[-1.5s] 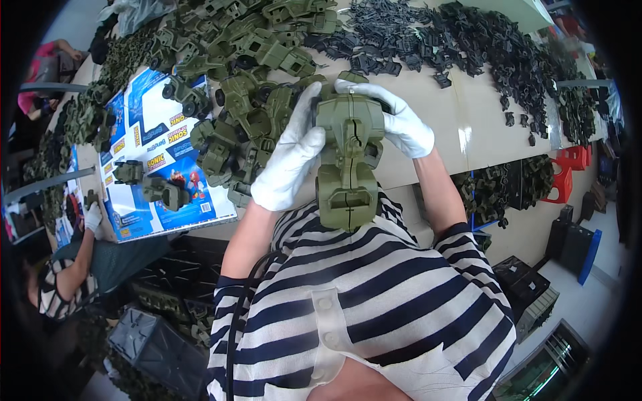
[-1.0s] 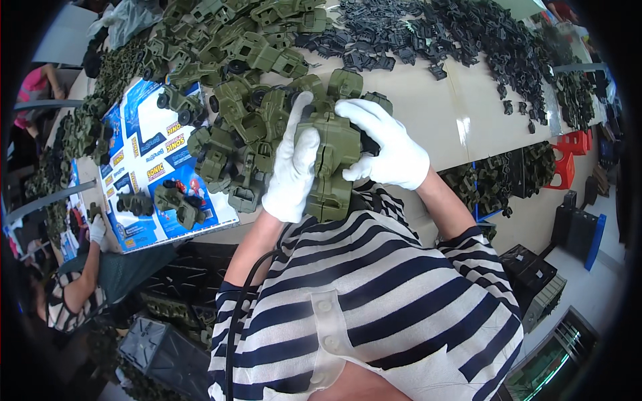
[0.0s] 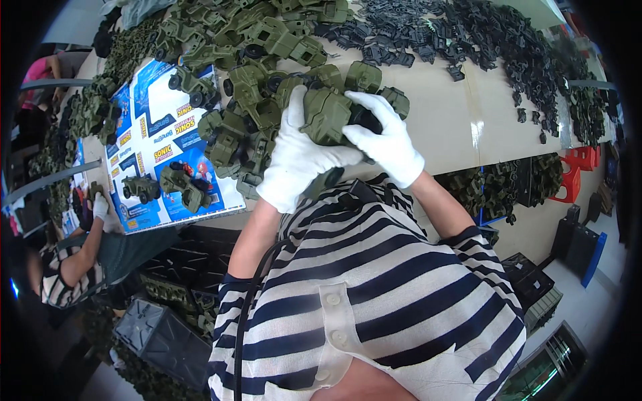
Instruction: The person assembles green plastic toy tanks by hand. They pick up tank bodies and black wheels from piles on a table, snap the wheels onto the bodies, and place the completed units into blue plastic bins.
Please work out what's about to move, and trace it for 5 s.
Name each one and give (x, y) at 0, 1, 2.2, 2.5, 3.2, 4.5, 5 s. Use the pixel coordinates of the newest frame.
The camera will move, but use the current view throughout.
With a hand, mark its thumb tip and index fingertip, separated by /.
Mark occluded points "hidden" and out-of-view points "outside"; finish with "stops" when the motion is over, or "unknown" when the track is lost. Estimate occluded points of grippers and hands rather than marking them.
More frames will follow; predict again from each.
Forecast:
green toy jeep: (326, 125) (357, 130) (336, 158) (342, 158) (347, 154) (341, 161) (336, 175)
black plastic grille piece: hidden hidden (392, 129) (376, 129) (363, 127) (348, 103) (337, 116)
left hand: (356, 153)/(300, 94) (343, 176)/(309, 119) (352, 187)/(330, 136) (361, 187)/(329, 135) (367, 179)/(328, 137) (348, 159)/(321, 110) (350, 151)/(326, 105)
right hand: (341, 135)/(352, 91) (401, 133)/(383, 90) (432, 109)/(373, 96) (381, 148)/(370, 115) (380, 138)/(357, 119) (354, 126)/(350, 94) (339, 131)/(339, 110)

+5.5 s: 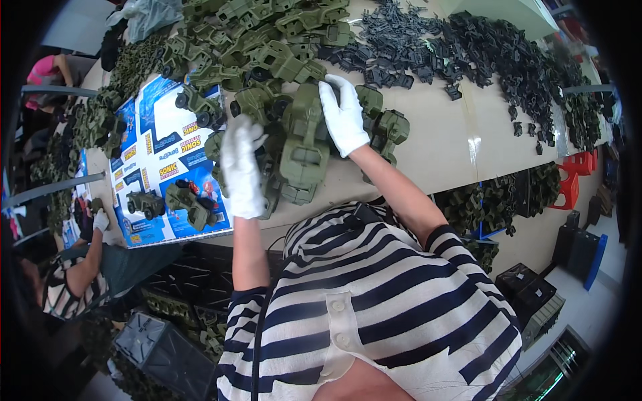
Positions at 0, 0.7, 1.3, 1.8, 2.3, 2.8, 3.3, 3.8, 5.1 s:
green toy jeep: (306, 135) (294, 103) stops
green toy jeep: (191, 205) (192, 208) (267, 182) (353, 177) (355, 186) (381, 182) (377, 183) (374, 177) (360, 123)
black plastic grille piece: hidden hidden (410, 93) (422, 120) (416, 129) (390, 117) (383, 122) (379, 117) hidden
left hand: (242, 130)/(240, 118) (192, 195)/(185, 194) (261, 184)/(260, 165) (352, 177)/(347, 155) (354, 186)/(345, 167) (395, 177)/(379, 144) (394, 175)/(379, 145) (397, 161)/(367, 128) (250, 154)/(247, 145)
right hand: (321, 88)/(330, 79) (353, 50)/(360, 51) (409, 99)/(415, 85) (422, 119)/(433, 114) (422, 139)/(421, 120) (408, 121)/(381, 106) (405, 127)/(376, 117) (400, 111)/(372, 111) (371, 79)/(373, 74)

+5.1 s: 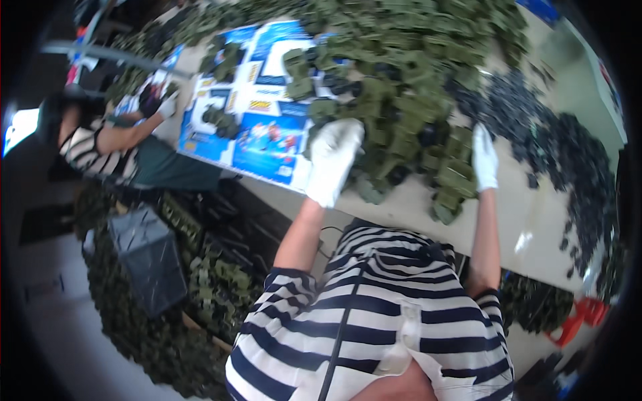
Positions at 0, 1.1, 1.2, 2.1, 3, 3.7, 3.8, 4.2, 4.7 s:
green toy jeep: (221, 122) (316, 152) (335, 158) (456, 230) (467, 235) (474, 248) (473, 248) (472, 247) (476, 240)
black plastic grille piece: hidden (497, 136) (498, 152) hidden (487, 182) (498, 198) (498, 198) (497, 199) (494, 194)
left hand: (355, 135)/(355, 126) (307, 164)/(301, 154) (326, 178)/(322, 165) (465, 242)/(473, 191) (479, 233)/(477, 196) (493, 252)/(485, 204) (493, 252)/(485, 204) (490, 246)/(478, 198) (494, 242)/(472, 189)
right hand: (478, 130)/(480, 127) (502, 144)/(501, 133) (501, 160)/(500, 150) (502, 171)/(490, 165) (490, 194)/(489, 176) (512, 216)/(494, 191) (511, 215)/(494, 191) (508, 209)/(495, 193) (484, 235)/(494, 189)

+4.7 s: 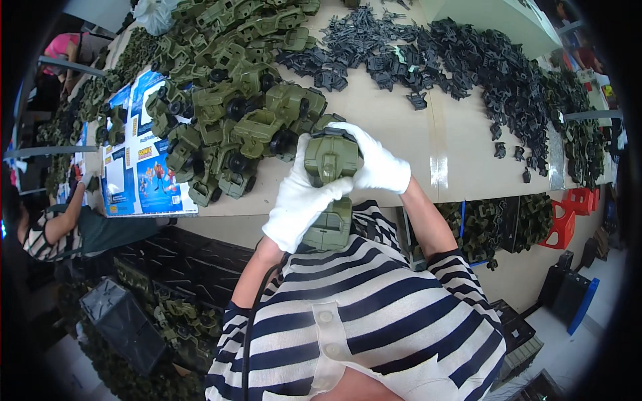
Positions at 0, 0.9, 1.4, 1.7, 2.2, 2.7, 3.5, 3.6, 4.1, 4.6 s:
green toy jeep: (329, 190) (370, 168) (360, 143) stops
green toy jeep: (102, 126) (102, 126) (102, 126) (102, 126) (102, 126) (102, 126) (107, 118) (109, 119) (126, 174) (140, 174)
green toy jeep: (116, 125) (116, 125) (116, 125) (116, 125) (116, 125) (116, 125) (121, 125) (122, 128) (142, 172) (130, 114)
black plastic grille piece: (335, 133) (372, 115) (365, 117) (365, 117) (365, 117) hidden hidden hidden hidden hidden
black plastic grille piece: hidden hidden (332, 87) (338, 87) (321, 77) hidden hidden hidden hidden hidden
left hand: (347, 184)/(311, 141) (367, 133)/(346, 112) (288, 190)/(289, 182) (262, 201)/(264, 196) (263, 199)/(266, 194) (235, 191)/(243, 189) (112, 124)/(105, 126) (116, 126)/(112, 126) (131, 174)/(134, 179) (136, 191)/(143, 171)
right hand: (341, 181)/(334, 129) (386, 121)/(378, 115) (335, 94)/(336, 77) (338, 91)/(339, 74) (321, 78)/(319, 74) (362, 64)/(368, 55) (363, 47)/(352, 20) (296, 34)/(284, 12) (142, 160)/(161, 158) (152, 153)/(167, 94)

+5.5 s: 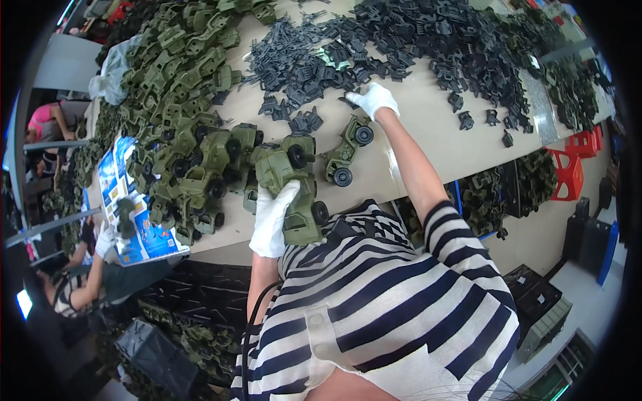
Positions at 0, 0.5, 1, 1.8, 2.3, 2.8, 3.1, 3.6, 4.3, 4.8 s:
green toy jeep: (291, 188) (314, 203) (318, 202) (319, 199) (301, 206) (250, 176) (244, 176) stops
green toy jeep: (347, 150) (347, 150) (347, 150) (347, 150) (347, 150) (347, 150) (347, 150) (358, 126) (258, 179) (298, 194)
black plastic grille piece: (351, 100) (333, 115) (329, 140) (323, 140) (290, 161) (247, 128) (248, 134) (251, 142) stops
black plastic grille piece: (312, 119) (312, 119) (312, 119) (312, 119) (312, 119) (312, 119) (312, 119) (312, 119) (311, 119) (329, 119)
left hand: (294, 188)/(280, 168) (324, 197)/(315, 155) (328, 195)/(325, 160) (332, 189)/(317, 150) (282, 195)/(279, 151) (226, 147)/(218, 143) (277, 160)/(269, 149) (320, 161)/(315, 154) (257, 177)/(268, 169) (305, 188)/(320, 170)
right hand: (353, 101)/(369, 94) (330, 128)/(320, 110) (341, 148)/(325, 137) (338, 134)/(318, 135) (303, 175)/(288, 151) (253, 148)/(262, 129) (321, 140)/(337, 107) (382, 130)/(391, 117) (321, 121)/(329, 113) (345, 121)/(347, 112)

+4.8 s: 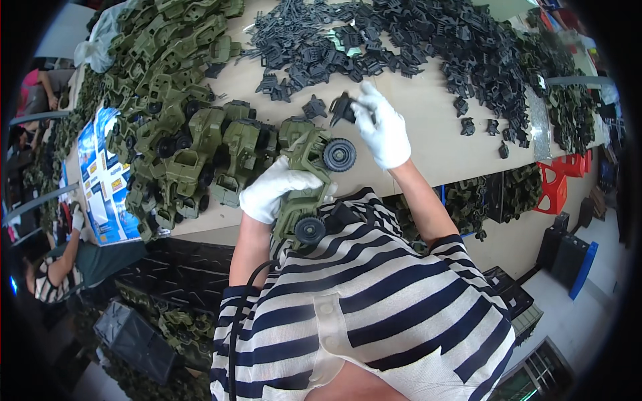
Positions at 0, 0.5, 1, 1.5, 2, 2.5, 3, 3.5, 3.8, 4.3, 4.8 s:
green toy jeep: (309, 190) (318, 192) (319, 197) (318, 196) (319, 183) (319, 183) (314, 196) (336, 157) (325, 161) stops
black plastic grille piece: (342, 108) (334, 134) (335, 129) (334, 130) (323, 126) (318, 124) (310, 142) hidden hidden hidden hidden
black plastic grille piece: hidden hidden hidden hidden hidden hidden hidden hidden hidden (331, 75) (262, 137)
left hand: (311, 181)/(326, 162) (337, 201)/(319, 129) (340, 184)/(321, 138) (339, 187)/(313, 139) (342, 175)/(302, 129) (340, 168)/(301, 125) (305, 160)/(305, 131) (298, 128)/(283, 120) (222, 203)/(220, 192) (144, 208)/(140, 209) (142, 229)/(142, 213)
right hand: (356, 112)/(359, 103) (350, 143)/(334, 123) (355, 135)/(333, 120) (352, 136)/(332, 125) (340, 125)/(326, 122) (331, 120)/(318, 120) (317, 165)/(316, 133) (350, 117)/(353, 107) (343, 105)/(341, 88) (324, 80)/(327, 71) (262, 155)/(272, 116)

